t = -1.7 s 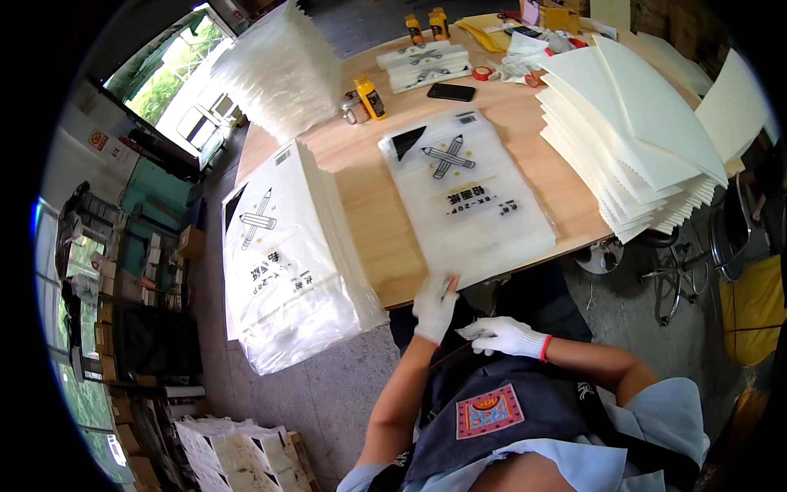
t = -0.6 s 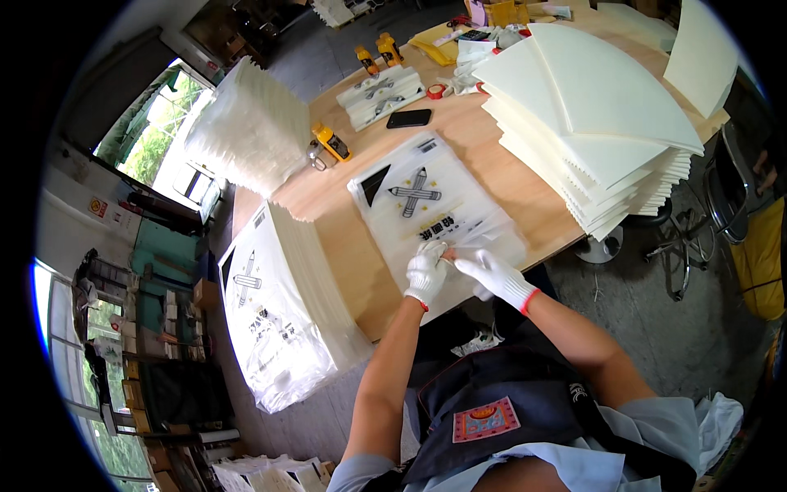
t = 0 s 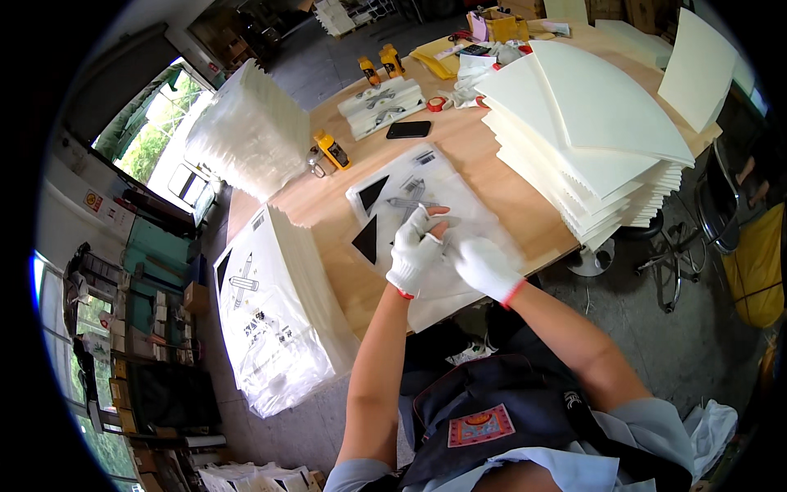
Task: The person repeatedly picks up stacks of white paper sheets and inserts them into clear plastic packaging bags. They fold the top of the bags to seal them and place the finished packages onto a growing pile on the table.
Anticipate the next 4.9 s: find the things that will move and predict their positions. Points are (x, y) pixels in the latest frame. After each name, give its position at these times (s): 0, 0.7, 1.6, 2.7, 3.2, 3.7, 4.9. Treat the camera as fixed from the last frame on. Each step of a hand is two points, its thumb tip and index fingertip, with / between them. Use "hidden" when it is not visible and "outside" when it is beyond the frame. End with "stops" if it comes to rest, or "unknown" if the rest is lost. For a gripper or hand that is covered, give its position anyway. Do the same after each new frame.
clear printed plastic bag: (430, 246) (446, 222) (424, 254) (413, 222) (421, 278) (451, 310) (432, 283)
stack of white paper sheets: (603, 101) (614, 108) (548, 206) (466, 273) (446, 300) (458, 315) (428, 269)
left hand: (445, 224)/(446, 211) (461, 243)/(442, 210) (527, 295)/(491, 238) (478, 319)/(485, 310) (483, 334)/(483, 331) (439, 396)/(430, 402) (390, 361)/(397, 361)
right hand: (452, 252)/(452, 251) (590, 150)/(589, 138) (599, 244)/(587, 203) (498, 290)/(485, 284) (492, 290)/(496, 270) (543, 349)/(553, 345) (500, 337)/(495, 334)

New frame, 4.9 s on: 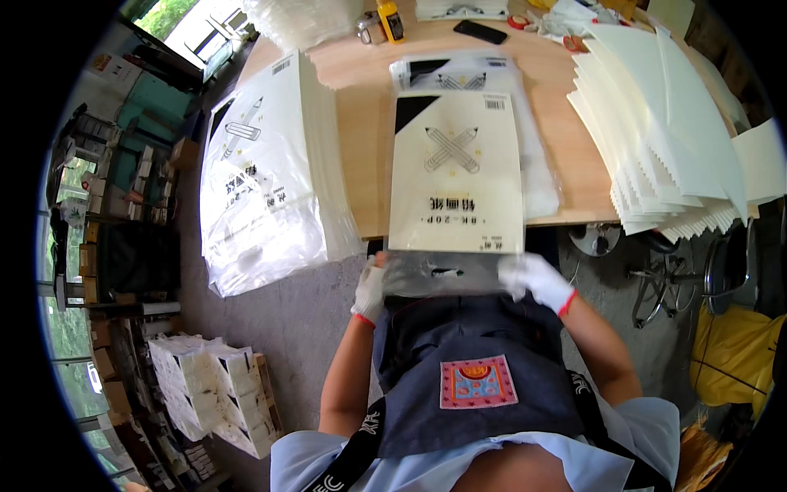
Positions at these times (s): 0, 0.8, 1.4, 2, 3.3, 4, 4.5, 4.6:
clear printed plastic bag: (455, 191) (252, 180) (265, 167) stops
stack of white paper sheets: (455, 175) (251, 153) (262, 147) stops
clear printed plastic bag: (480, 123) (480, 123) (480, 123) (485, 136) (480, 140) (477, 137) (475, 157) (481, 163)
left hand: (380, 259)/(386, 261) (190, 249)/(192, 246) (467, 207)/(465, 190) (477, 181)/(473, 174) (487, 205)/(481, 194) (483, 203)/(479, 198) (449, 119)/(451, 108) (457, 121)/(456, 105)
right hand: (505, 274)/(500, 269) (296, 178)/(325, 183) (458, 284)/(461, 288) (477, 275)/(476, 278) (489, 268)/(483, 273) (496, 247)/(491, 251) (513, 196)/(516, 201) (526, 208)/(525, 225)

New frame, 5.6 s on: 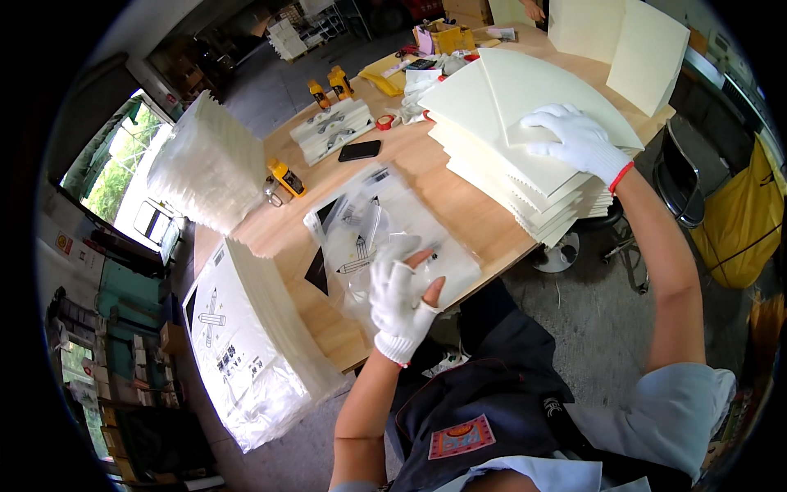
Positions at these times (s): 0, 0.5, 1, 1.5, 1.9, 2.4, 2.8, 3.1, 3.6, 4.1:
clear printed plastic bag: (375, 264) (381, 263) (381, 263) (381, 263) (381, 263) (368, 275) (396, 276) (385, 248) (400, 239) (397, 288)
stack of white paper sheets: (553, 105) (555, 104) (553, 106) (544, 205) (520, 199) (462, 287) (454, 297) (430, 285) (436, 267) (409, 301)
left hand: (442, 278)/(426, 253) (497, 259)/(497, 246) (502, 267)/(500, 254) (492, 226)/(496, 230) (538, 330)/(497, 270) (359, 271)/(353, 246) (434, 362)/(437, 351) (427, 321)/(431, 315) (456, 340)/(461, 334) (445, 333)/(445, 330)
right hand: (536, 147)/(536, 124) (538, 136)/(534, 125) (630, 122)/(637, 147) (650, 244)/(635, 218) (515, 298)/(514, 255) (525, 325)/(519, 318) (480, 300)/(473, 298) (453, 298)/(453, 294) (461, 273)/(450, 265) (476, 334)/(468, 319)

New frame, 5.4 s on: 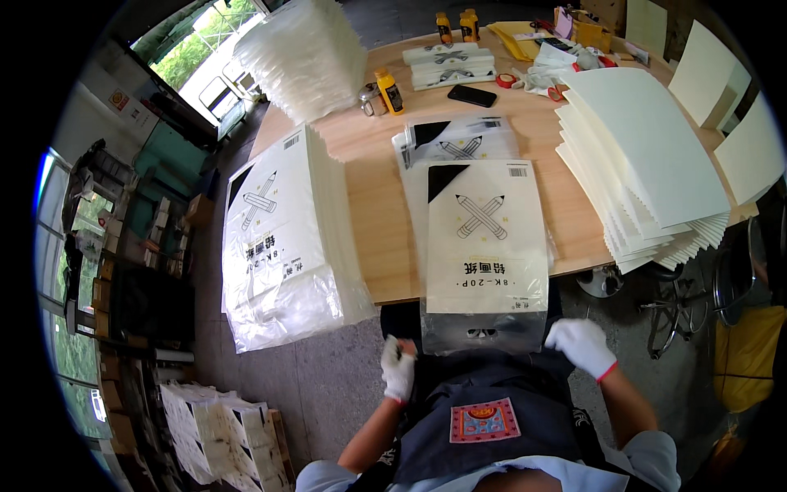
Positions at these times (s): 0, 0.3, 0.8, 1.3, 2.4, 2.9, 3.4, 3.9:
clear printed plastic bag: (486, 252) (463, 245) (270, 241) (278, 241) stops
stack of white paper sheets: (486, 236) (462, 229) (267, 215) (274, 220) stops
clear printed plastic bag: (457, 150) (457, 150) (457, 150) (457, 150) (486, 208) (488, 208) (549, 212) (549, 212)
left hand: (410, 339)/(410, 348) (423, 301)/(419, 309) (223, 309)/(226, 304) (445, 299)/(441, 294) (450, 172)/(445, 175) (506, 206)/(505, 198) (481, 200)/(476, 161) (609, 216)/(615, 214)
right hand: (554, 334)/(553, 344) (508, 309)/(496, 309) (316, 258)/(339, 270) (455, 347)/(459, 353) (507, 242)/(514, 251) (478, 221)/(480, 215) (652, 249)/(649, 226) (663, 248)/(668, 233)

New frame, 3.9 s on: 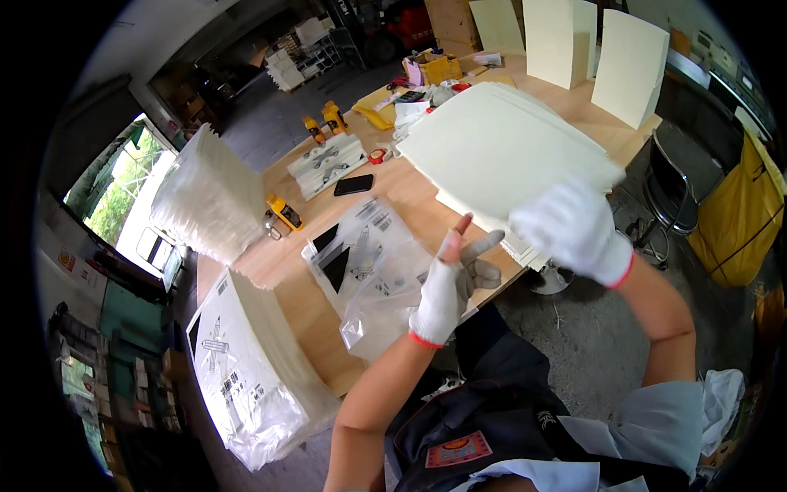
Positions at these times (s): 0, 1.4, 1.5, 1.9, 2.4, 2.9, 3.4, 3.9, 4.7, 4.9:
clear printed plastic bag: (381, 280) (379, 298) (387, 293) (371, 298) (388, 314) (411, 352) (415, 320) (273, 354) (243, 370) (243, 370)
stack of white paper sheets: (507, 154) (455, 322) (437, 322) (403, 321) (414, 349) (410, 347) (406, 305) (259, 332) (233, 355) (233, 355)
clear printed plastic bag: hidden (336, 267) (336, 267) (336, 267) (336, 267) (336, 267) (336, 267) (336, 267) (364, 295) (373, 290)
left hand: (470, 243)/(484, 235) (440, 379)/(452, 367) (451, 379)/(461, 373) (438, 344)/(440, 333) (380, 395)/(377, 396) (418, 434)/(415, 438) (391, 402)/(395, 405) (252, 437)/(248, 433) (410, 347)/(401, 339) (418, 332)/(412, 327)
right hand: (533, 240)/(529, 225) (495, 330)/(485, 330) (476, 325)/(463, 326) (446, 350)/(439, 335) (477, 339)/(489, 336) (509, 398)/(517, 392) (500, 327)/(505, 329) (355, 359)/(348, 363) (433, 403)/(439, 406) (440, 398)/(443, 402)

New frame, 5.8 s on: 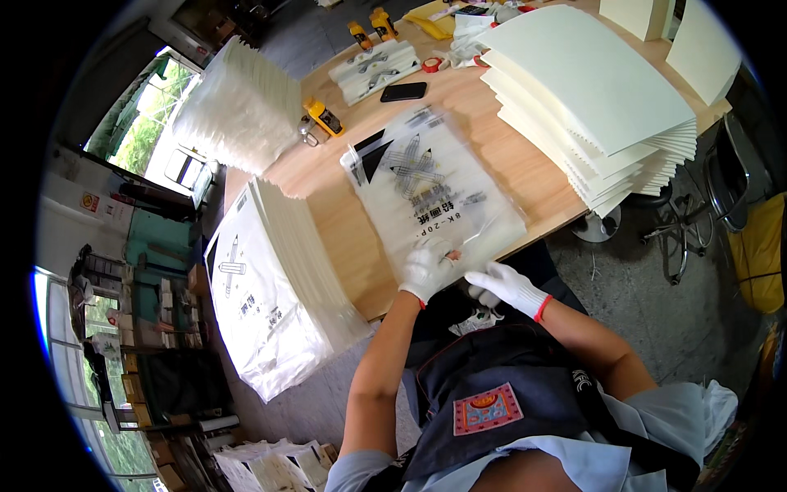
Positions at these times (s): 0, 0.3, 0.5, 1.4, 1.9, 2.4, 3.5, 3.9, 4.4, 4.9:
clear printed plastic bag: (433, 203) (443, 213) (441, 224) (452, 213) (464, 229) (435, 240) (440, 213) (454, 248) (466, 289) (458, 243)
stack of white paper sheets: (588, 76) (588, 76) (588, 76) (595, 76) (582, 117) (531, 151) (475, 237) (468, 264) (464, 284) (451, 226)
left hand: (457, 256)/(450, 255) (419, 217)/(420, 209) (432, 215)/(430, 199) (502, 224)/(507, 216) (521, 156)/(539, 152) (531, 267)/(513, 192) (513, 251)/(520, 235) (454, 331)/(452, 329) (457, 401)/(451, 398) (424, 352)/(419, 356)
right hand: (471, 274)/(476, 282) (495, 244)/(503, 254) (518, 251)/(528, 276) (619, 164)/(615, 145) (586, 227)/(584, 202) (537, 226)/(537, 197) (490, 274)/(489, 257) (540, 289)/(545, 271) (551, 362)/(555, 358) (561, 298)/(564, 301)

